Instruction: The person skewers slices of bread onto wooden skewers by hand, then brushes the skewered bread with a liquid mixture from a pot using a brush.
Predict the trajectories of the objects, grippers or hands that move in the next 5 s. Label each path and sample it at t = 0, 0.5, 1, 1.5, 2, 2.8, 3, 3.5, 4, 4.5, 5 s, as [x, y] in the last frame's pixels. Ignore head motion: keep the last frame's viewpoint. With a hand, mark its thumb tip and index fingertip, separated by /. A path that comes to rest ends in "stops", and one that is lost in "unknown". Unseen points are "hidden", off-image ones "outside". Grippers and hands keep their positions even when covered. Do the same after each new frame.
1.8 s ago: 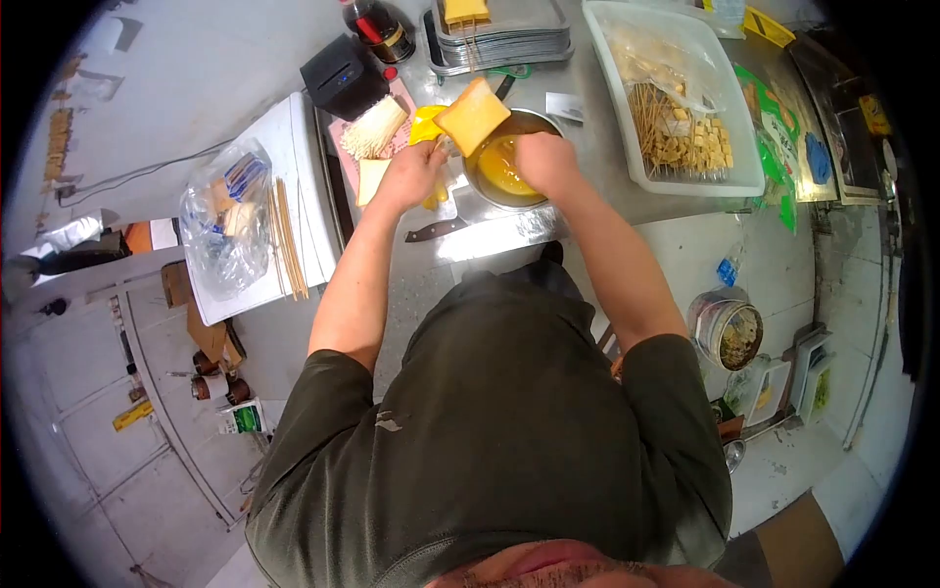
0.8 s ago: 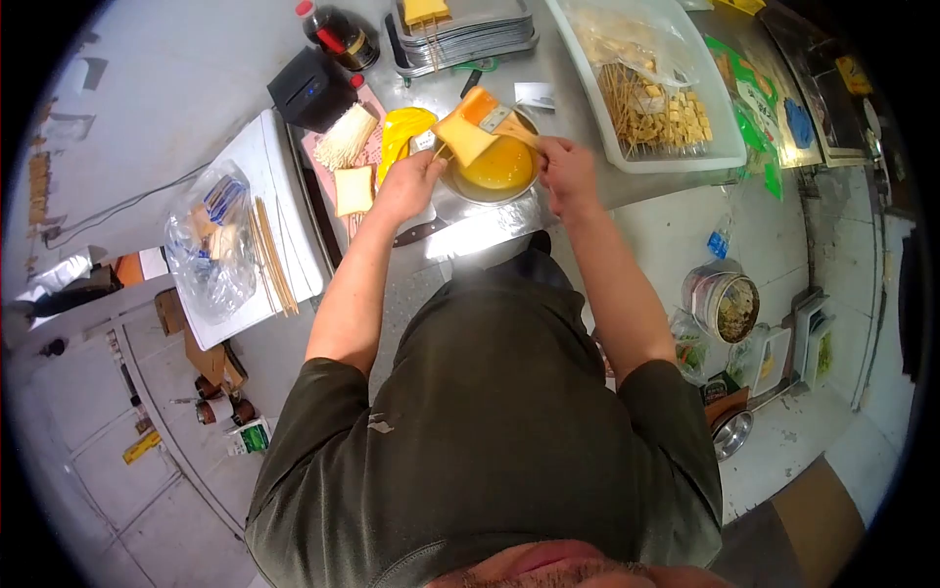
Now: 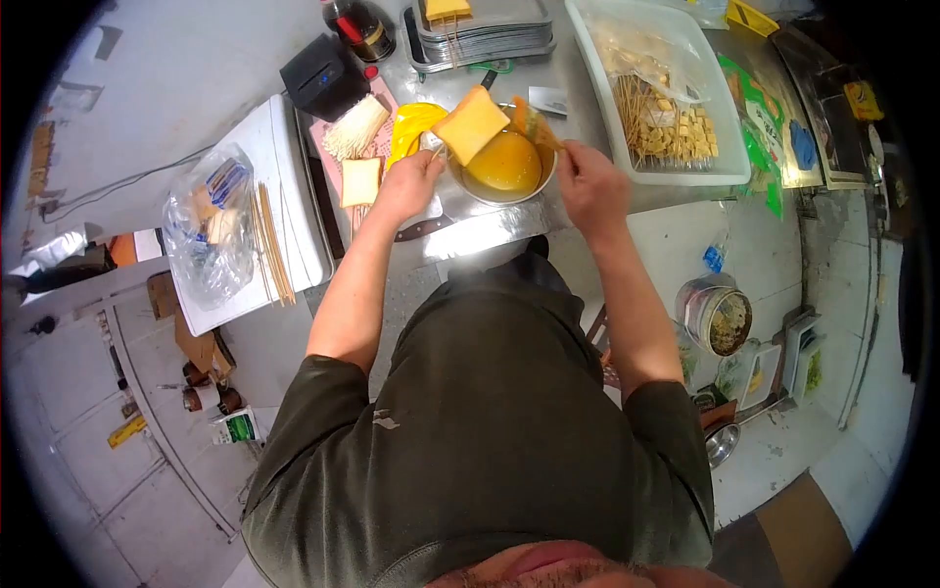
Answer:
wooden-handled basting brush: [538, 128] [497, 143] [519, 152] [520, 157] [530, 148] [482, 150] [529, 121] [491, 140] [539, 134] [541, 148] [501, 147]
skewered bread slice: [472, 125] [477, 119] [465, 111] [449, 117] [457, 118] [478, 113] [485, 123] [485, 120] [482, 118] [469, 108] [435, 105]
left hand: [444, 161]/[435, 170] [451, 159]/[443, 170] [441, 150]/[437, 168] [425, 158]/[420, 170] [433, 155]/[427, 168] [458, 153]/[453, 162] [460, 159]/[451, 171] [460, 157]/[452, 166] [455, 157]/[451, 166] [434, 152]/[421, 144] [424, 157]/[410, 162]
right hand: [563, 156]/[565, 149] [522, 183]/[516, 171] [551, 169]/[546, 169] [530, 156]/[540, 161] [567, 164]/[565, 162] [519, 185]/[520, 186] [557, 158]/[557, 154] [526, 177]/[525, 178] [558, 168]/[556, 161] [555, 152]/[559, 158] [506, 151]/[510, 153]

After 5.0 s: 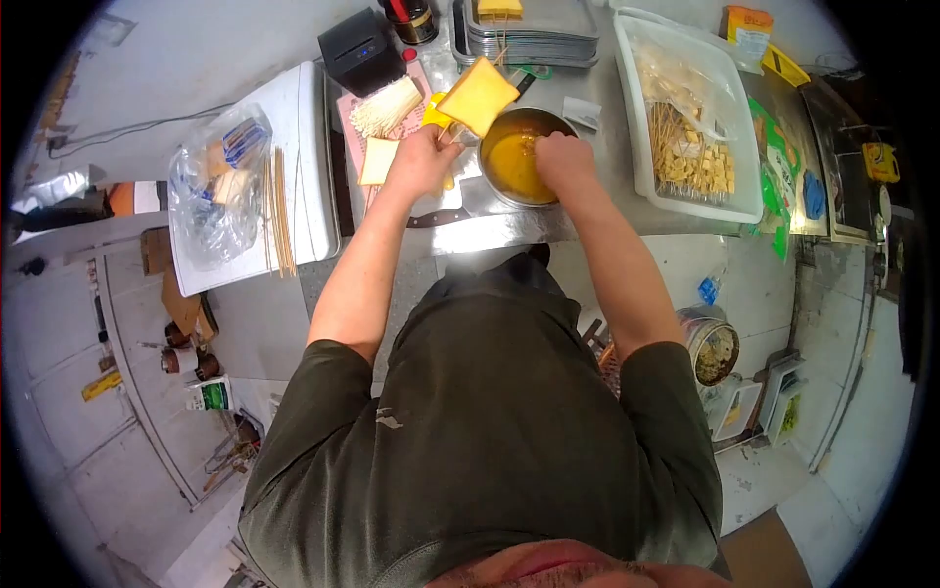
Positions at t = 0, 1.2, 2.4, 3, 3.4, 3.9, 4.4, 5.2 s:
wooden-handled basting brush: [533, 150] [554, 144] [553, 127] [537, 99] [532, 98] [542, 115] [574, 73] [507, 110]
skewered bread slice: [479, 97] [505, 105] [510, 92] [515, 106] [508, 113] [505, 112] [510, 105] [518, 91]
left hand: [459, 146]/[443, 149] [474, 144]/[466, 145] [479, 130]/[471, 143] [488, 141]/[479, 159] [476, 147]/[468, 161] [470, 144]/[462, 157] [471, 139]/[460, 157] [475, 137]/[469, 154]
right hand: [538, 155]/[540, 158] [582, 181]/[584, 172] [579, 169]/[582, 159] [570, 140]/[562, 139] [564, 140]/[558, 140] [585, 142]/[580, 143] [612, 110]/[612, 106] [544, 146]/[542, 147]

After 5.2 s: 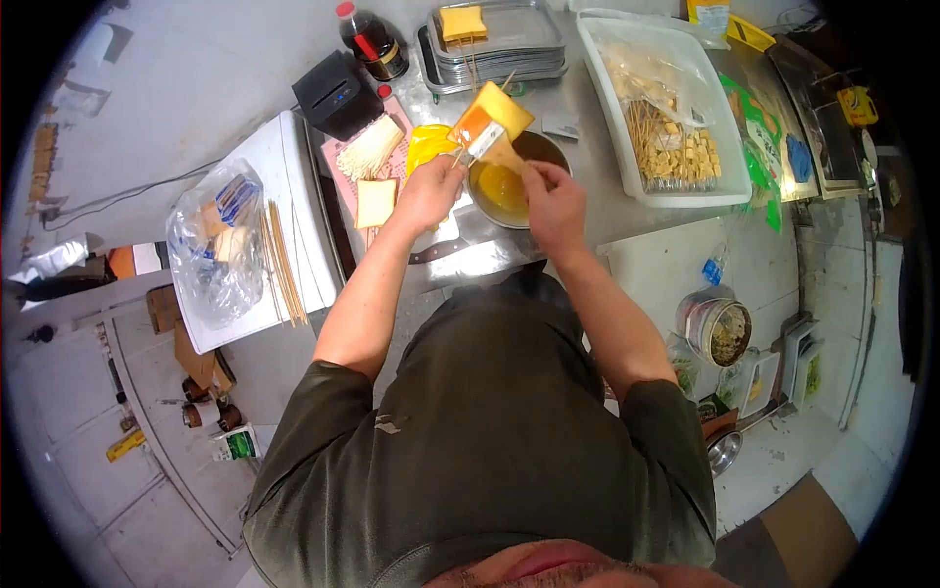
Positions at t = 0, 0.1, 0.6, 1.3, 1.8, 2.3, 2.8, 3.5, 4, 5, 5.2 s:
wooden-handled basting brush: [488, 140] [503, 153] [544, 138] [556, 146] [503, 178] [488, 178] [501, 185] [496, 181] [535, 170] [511, 187] [522, 172]
skewered bread slice: [495, 118] [486, 119] [461, 49] [462, 20] [462, 27] stops
skewered bread slice: [376, 203] [376, 203] [376, 203] [376, 203] [376, 203] [372, 205] [371, 195] [419, 147] [472, 152] [477, 133] [489, 134]
left hand: [461, 170]/[458, 187] [458, 169]/[455, 186] [460, 94]/[459, 106] [458, 41]/[436, 49] [366, 239]/[348, 239] [383, 243]/[370, 236] [373, 235]/[376, 238] [414, 199]/[417, 206] [448, 190]/[440, 201] [449, 167]/[441, 174] [460, 166]/[450, 172]
right hand: [528, 170]/[527, 171] [542, 178]/[540, 179] [584, 166]/[577, 166] [598, 163]/[594, 163] [524, 170]/[526, 172] [501, 193]/[504, 194] [523, 192]/[527, 194] [522, 174]/[524, 172] [570, 201]/[571, 190] [537, 183]/[538, 181] [569, 178]/[565, 171]

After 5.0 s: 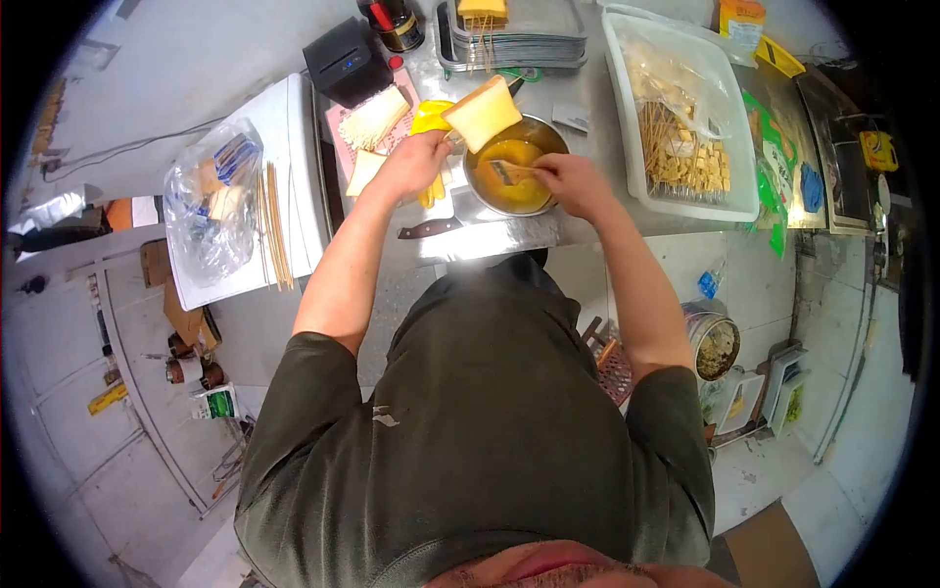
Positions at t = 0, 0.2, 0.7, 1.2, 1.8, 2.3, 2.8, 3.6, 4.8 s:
wooden-handled basting brush: [511, 172] [524, 158] [532, 149] [511, 159] [531, 143] [526, 142] [531, 147] [553, 152] [543, 149]
skewered bread slice: [483, 113] [496, 116] [500, 125] [483, 118] [506, 125] [528, 128] [514, 120] [491, 123] hidden
left hand: [450, 145]/[441, 151] [461, 144]/[451, 149] [465, 150]/[455, 156] [452, 151]/[442, 158] [479, 157]/[469, 163] [499, 159]/[488, 163] [486, 152]/[475, 156] [462, 155]/[452, 163] unknown
right hand: [539, 170]/[540, 169] [572, 170]/[569, 162] [579, 168]/[577, 159] [519, 168]/[522, 172] [568, 178]/[558, 176] [562, 180]/[553, 180] [567, 175]/[561, 176] [591, 177]/[582, 179] [580, 173]/[573, 173]

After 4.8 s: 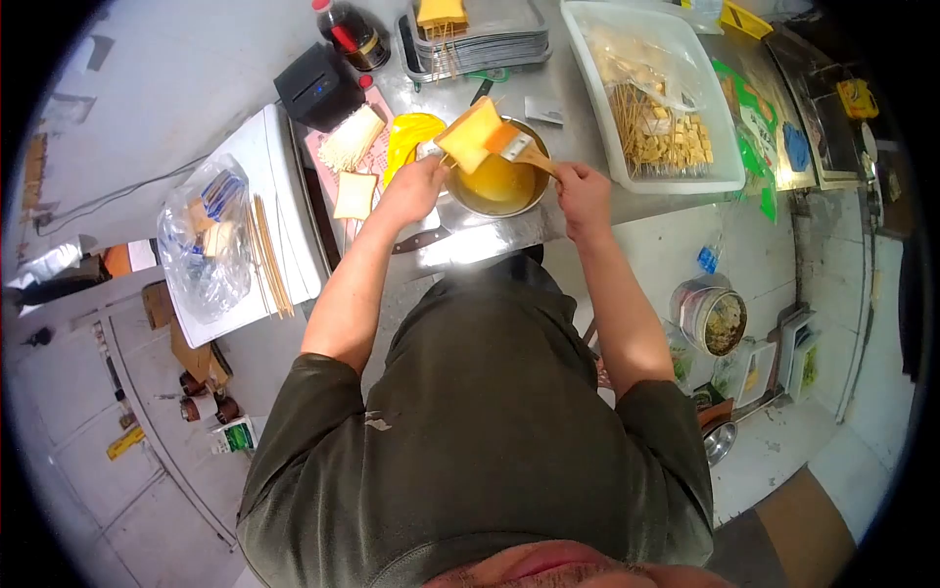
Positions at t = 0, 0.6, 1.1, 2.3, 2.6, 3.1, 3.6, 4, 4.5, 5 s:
wooden-handled basting brush: [517, 147] [530, 143] [518, 123] [498, 147] [500, 153] [514, 130] [499, 152] [481, 173] [509, 161] [528, 165]
skewered bread slice: hidden [469, 127] [472, 134] [466, 124] [465, 122] [466, 123] [460, 123] [438, 113] [465, 128] [462, 132]
right hand: [556, 166]/[550, 167] [569, 163]/[568, 165] [565, 147]/[556, 148] [533, 183]/[535, 182] [539, 183]/[538, 175] [556, 160]/[545, 160] [505, 165]/[511, 166] [490, 182]/[495, 182] [554, 182]/[553, 174] [562, 170]/[560, 169]

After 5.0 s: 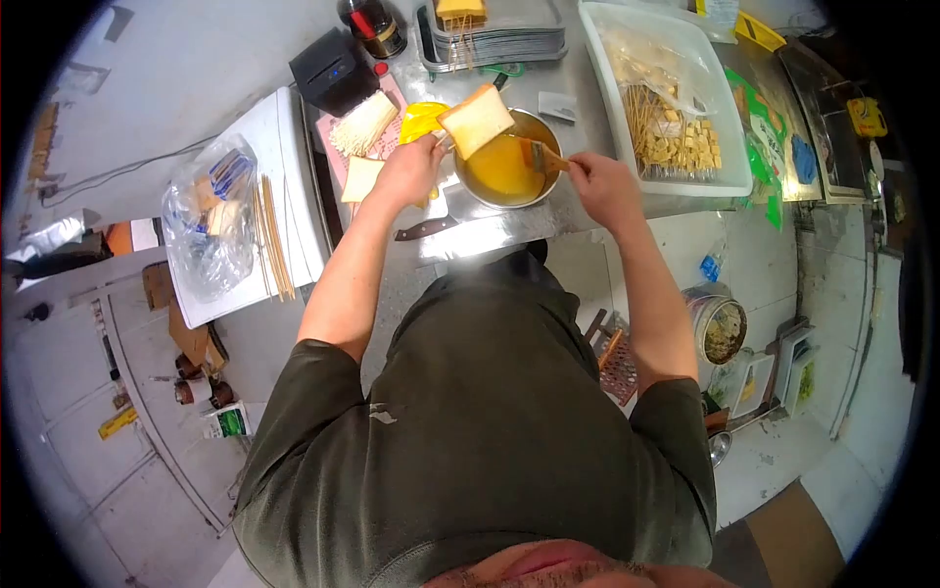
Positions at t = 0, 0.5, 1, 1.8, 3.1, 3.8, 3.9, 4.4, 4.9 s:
wooden-handled basting brush: [540, 156] [501, 156] [516, 137] [519, 152] [486, 168] [523, 126] [525, 118] [520, 117] [497, 162]
skewered bread slice: [476, 121] [463, 111] [510, 125] [476, 117] [463, 121] [475, 126] [478, 128] [483, 128] [465, 118]
left hand: [443, 148]/[434, 151] [434, 145]/[426, 151] [476, 157]/[469, 159] [448, 152]/[439, 155] [431, 155]/[427, 154] [448, 156]/[441, 161] [451, 158]/[444, 162] [455, 159]/[447, 163] [432, 154]/[430, 154]
right hand: [574, 163]/[571, 163] [534, 159]/[533, 160] [551, 171]/[542, 170] [527, 159]/[531, 163] [501, 172]/[507, 171] [560, 154]/[561, 144] [567, 146]/[562, 143] [564, 148]/[557, 150] [511, 154]/[522, 160]

